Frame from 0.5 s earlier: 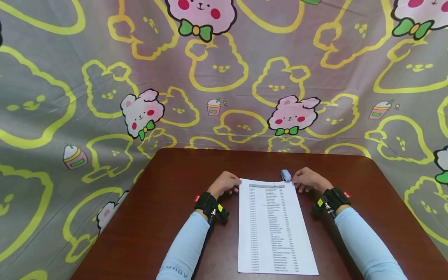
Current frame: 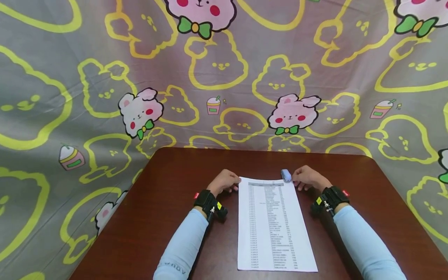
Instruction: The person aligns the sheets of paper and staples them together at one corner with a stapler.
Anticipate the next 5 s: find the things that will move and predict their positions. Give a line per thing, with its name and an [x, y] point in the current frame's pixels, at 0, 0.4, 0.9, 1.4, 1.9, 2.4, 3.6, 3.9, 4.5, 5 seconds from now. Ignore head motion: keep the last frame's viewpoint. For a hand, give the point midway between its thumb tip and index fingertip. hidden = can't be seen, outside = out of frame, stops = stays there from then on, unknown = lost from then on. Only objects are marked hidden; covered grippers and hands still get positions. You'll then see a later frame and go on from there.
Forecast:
left hand: [231, 179] [229, 177] [241, 161] [265, 167] [268, 172] [273, 173] stops

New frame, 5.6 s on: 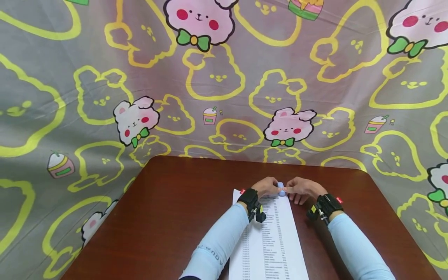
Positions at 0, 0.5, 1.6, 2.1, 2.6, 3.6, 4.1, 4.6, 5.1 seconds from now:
small light blue stapler: [281, 188] [281, 189] [282, 190] [281, 190] [282, 189] [282, 188] [283, 187] [284, 185] [297, 186]
left hand: [268, 186] [269, 186] [269, 187] [269, 187] [263, 184] [272, 191] [271, 191] [270, 189] [280, 186]
right hand: [273, 190] [274, 190] [273, 192] [272, 192] [276, 186] [272, 183] [271, 184] [272, 184] [288, 184]

